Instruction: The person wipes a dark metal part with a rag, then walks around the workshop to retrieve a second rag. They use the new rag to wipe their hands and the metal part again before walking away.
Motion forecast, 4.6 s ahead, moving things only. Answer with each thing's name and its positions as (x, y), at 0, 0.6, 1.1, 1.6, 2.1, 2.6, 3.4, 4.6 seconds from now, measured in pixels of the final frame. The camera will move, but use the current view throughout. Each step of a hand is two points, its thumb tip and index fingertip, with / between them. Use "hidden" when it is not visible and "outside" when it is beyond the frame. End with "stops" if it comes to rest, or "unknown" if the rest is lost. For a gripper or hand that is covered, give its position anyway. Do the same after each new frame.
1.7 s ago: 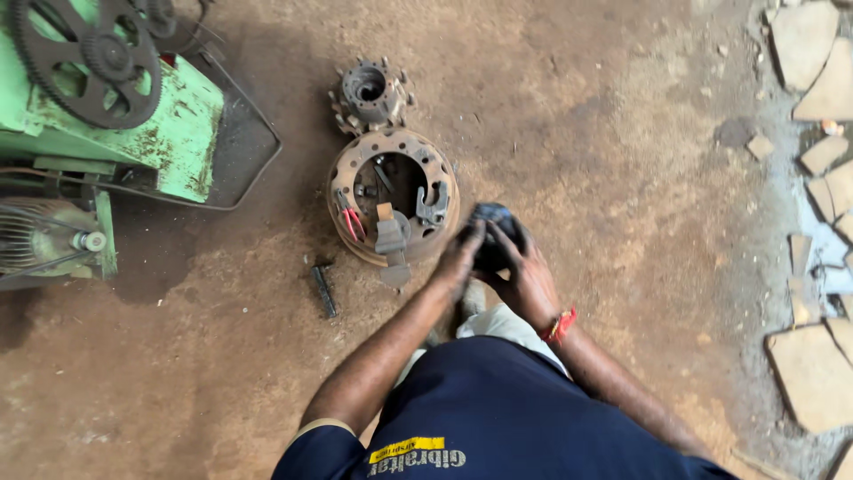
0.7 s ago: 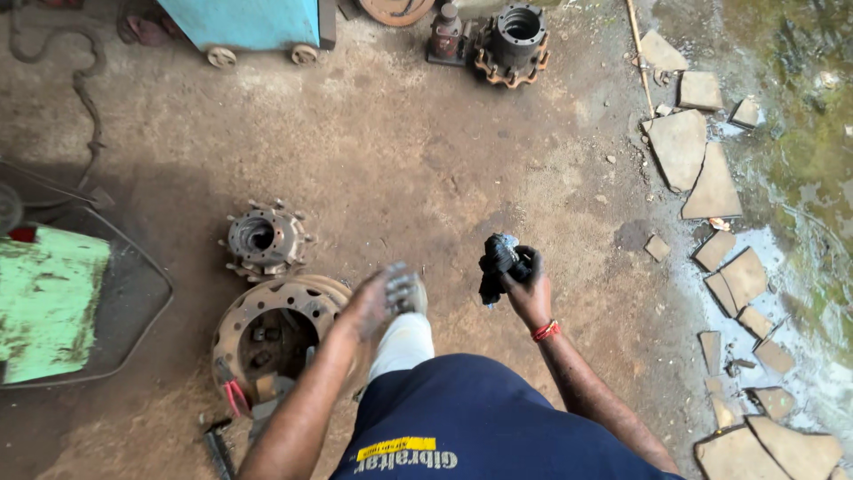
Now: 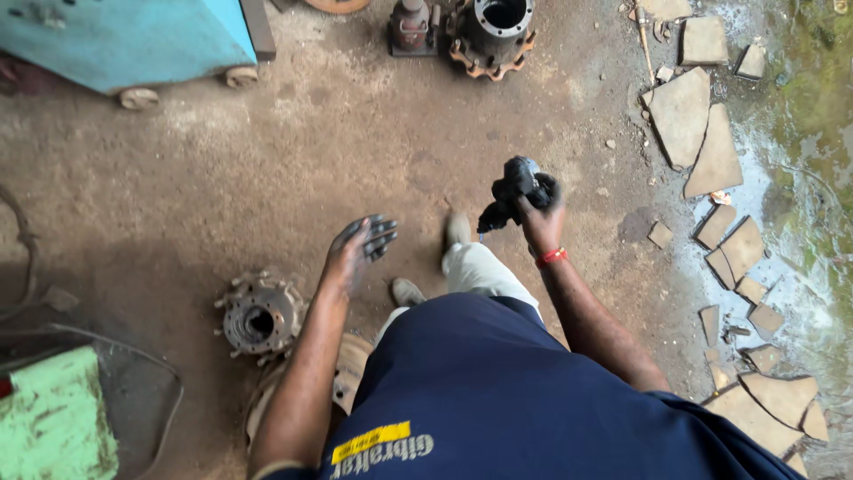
dark greasy rag: (513, 192) outside (438, 15) (440, 39) (440, 39) hidden hidden hidden
left hand: (365, 221)/(380, 219) (299, 140)/(325, 138) (254, 235)/(271, 180) (359, 174)/(358, 167) (369, 171)/(368, 165) (681, 377)/(697, 388) outside outside
right hand: (517, 194)/(534, 178) outside outside (305, 47)/(242, 111) outside/(273, 36) (316, 143)/(286, 141) (455, 476)/outside outside

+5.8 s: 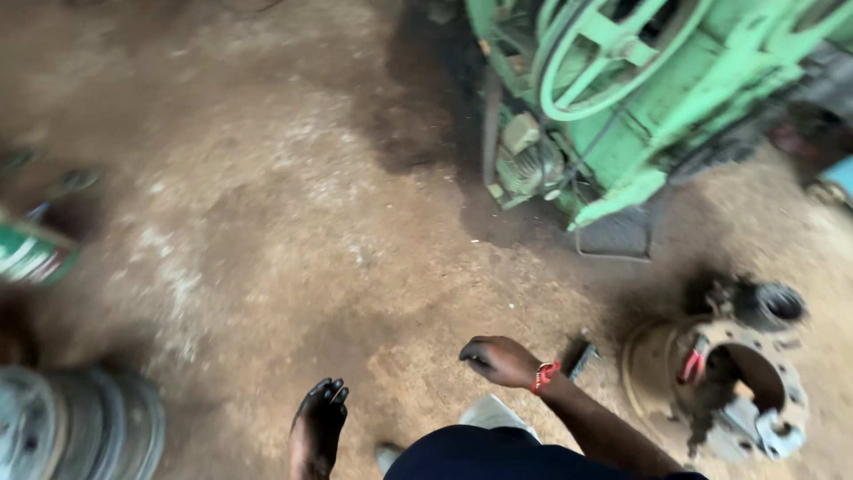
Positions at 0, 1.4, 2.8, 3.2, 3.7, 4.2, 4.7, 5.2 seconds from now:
left hand: (317, 389)/(327, 377) (320, 119)/(331, 123) (520, 196)/(522, 203) (579, 252)/(577, 261) (605, 314)/(603, 321) (698, 387)/(695, 395) outside outside
right hand: (468, 361)/(464, 356) (374, 128)/(375, 128) (497, 271)/(501, 272) (490, 304)/(493, 310) (554, 423)/(557, 425) outside outside outside

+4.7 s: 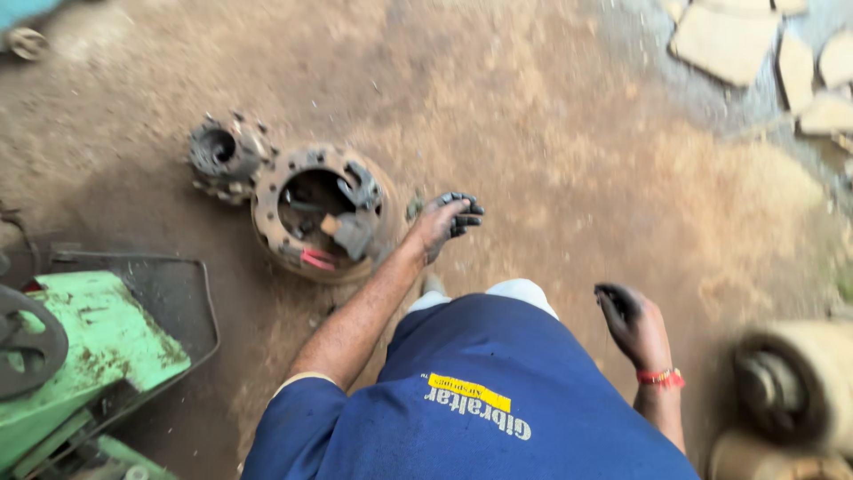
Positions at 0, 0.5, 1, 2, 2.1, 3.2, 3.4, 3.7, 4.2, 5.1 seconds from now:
left hand: (464, 202)/(471, 204) (379, 81)/(385, 79) outside outside outside outside outside outside outside outside
right hand: (601, 299)/(601, 289) outside outside outside outside outside outside outside outside outside

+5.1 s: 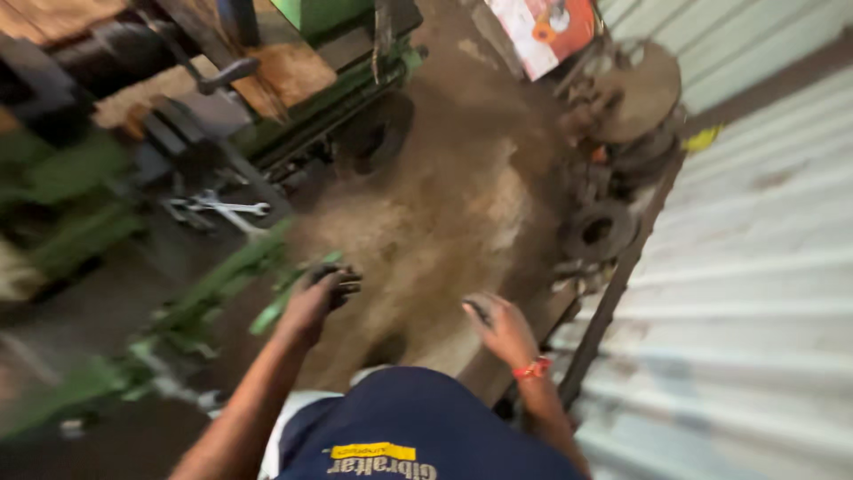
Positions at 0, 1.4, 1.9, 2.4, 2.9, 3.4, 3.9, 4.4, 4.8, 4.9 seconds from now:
blue and off-white patterned rag: hidden outside outside outside outside (464, 72) (501, 246) (424, 337) outside outside
left hand: (342, 273)/(352, 269) outside outside outside (477, 16)/(476, 16) (464, 147)/(441, 153) (478, 266)/(453, 252) (457, 312)/(439, 313) outside outside
right hand: (468, 309)/(470, 303) (498, 41)/(495, 41) outside outside outside outside (537, 204)/(535, 210) (412, 311)/(411, 323) outside outside

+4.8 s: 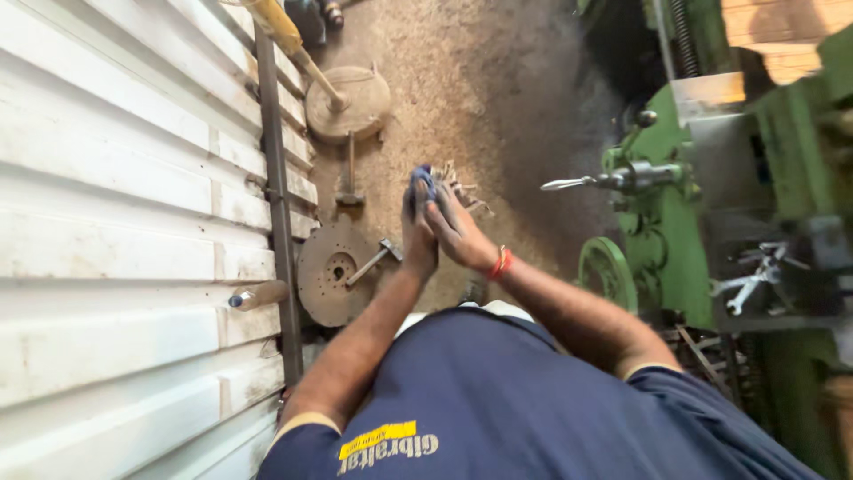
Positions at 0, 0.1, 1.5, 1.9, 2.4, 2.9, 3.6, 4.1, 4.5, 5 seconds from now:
blue and off-white patterned rag: (433, 188) (431, 167) outside outside outside outside outside outside outside outside
left hand: (419, 188)/(432, 174) (410, 168)/(428, 156) outside outside outside outside outside outside outside outside
right hand: (429, 207)/(426, 180) (429, 195)/(420, 172) outside outside outside outside outside outside outside outside

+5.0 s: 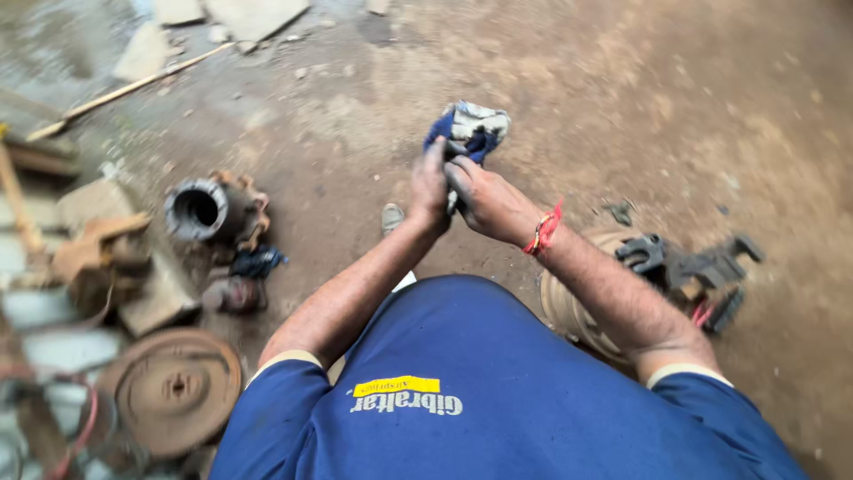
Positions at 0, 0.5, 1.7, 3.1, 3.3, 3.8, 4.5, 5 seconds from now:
blue and off-white patterned rag: (467, 139) (511, 22) outside outside outside outside outside outside
left hand: (441, 140)/(460, 140) outside/(512, 3) outside outside outside outside outside outside
right hand: (462, 201)/(449, 180) (472, 100)/(467, 92) outside outside outside outside outside outside

